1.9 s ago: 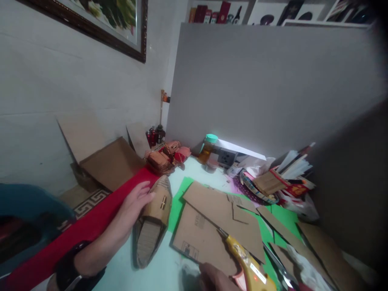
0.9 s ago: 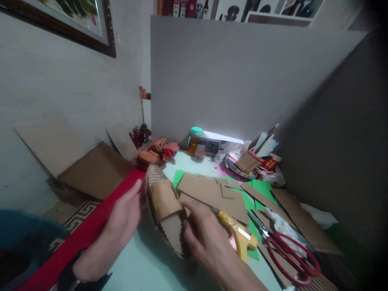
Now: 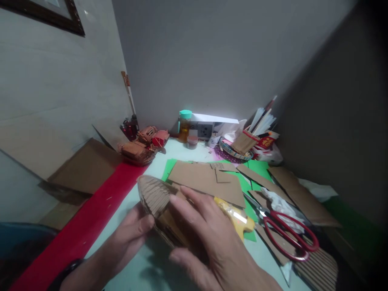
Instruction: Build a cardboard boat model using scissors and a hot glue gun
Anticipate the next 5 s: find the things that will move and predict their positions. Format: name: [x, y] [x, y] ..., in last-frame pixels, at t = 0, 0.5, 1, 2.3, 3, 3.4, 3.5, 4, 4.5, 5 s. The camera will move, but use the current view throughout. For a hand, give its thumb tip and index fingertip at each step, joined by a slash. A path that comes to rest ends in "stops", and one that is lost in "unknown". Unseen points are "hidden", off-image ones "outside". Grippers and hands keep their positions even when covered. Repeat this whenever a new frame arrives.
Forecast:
tan cardboard boat model: [176, 221] [179, 220] [175, 219] [165, 200] [202, 176] [213, 178] [214, 178] stops
left hand: [151, 213]/[159, 194] [148, 216]/[159, 192] [153, 219]/[158, 185] [140, 188]/[147, 173] [142, 189]/[146, 183] [154, 197]/[157, 194] [154, 197]/[156, 195] [118, 167]/[120, 166] [117, 150]/[117, 151] [124, 149]/[124, 151]
right hand: [174, 250]/[172, 198] [188, 232]/[182, 193] [182, 240]/[177, 196] [187, 222]/[191, 188] [218, 185]/[216, 172] [222, 184]/[224, 172] [222, 184]/[225, 172] [224, 185]/[230, 169] [241, 179]/[239, 168] [236, 183]/[232, 175]

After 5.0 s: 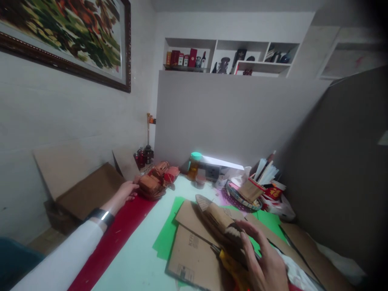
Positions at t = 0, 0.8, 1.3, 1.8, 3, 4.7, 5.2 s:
reddish-brown boat model with flat roof: [152, 186] [143, 190] [177, 258] [203, 269] [199, 260] [150, 276] outside
left hand: [141, 181]/[139, 182] [129, 181]/[130, 183] [159, 220]/[164, 217] unknown
right hand: [244, 235]/[239, 226] [241, 237]/[236, 226] [227, 255]/[224, 230] [222, 275]/[221, 230] [202, 287]/[213, 224] outside/[156, 227] outside/[142, 241]

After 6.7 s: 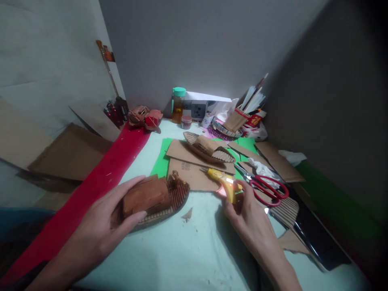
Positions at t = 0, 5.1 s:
reddish-brown boat model with flat roof: [150, 200] [166, 205]
left hand: [143, 209]/[143, 179] [162, 217]/[158, 183]

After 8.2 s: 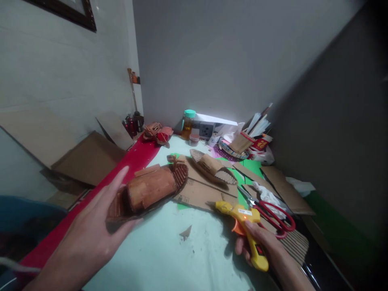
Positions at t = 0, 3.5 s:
yellow hot glue gun: [245, 220] [232, 211]
right hand: [242, 216]/[237, 242] [227, 228]/[215, 220]

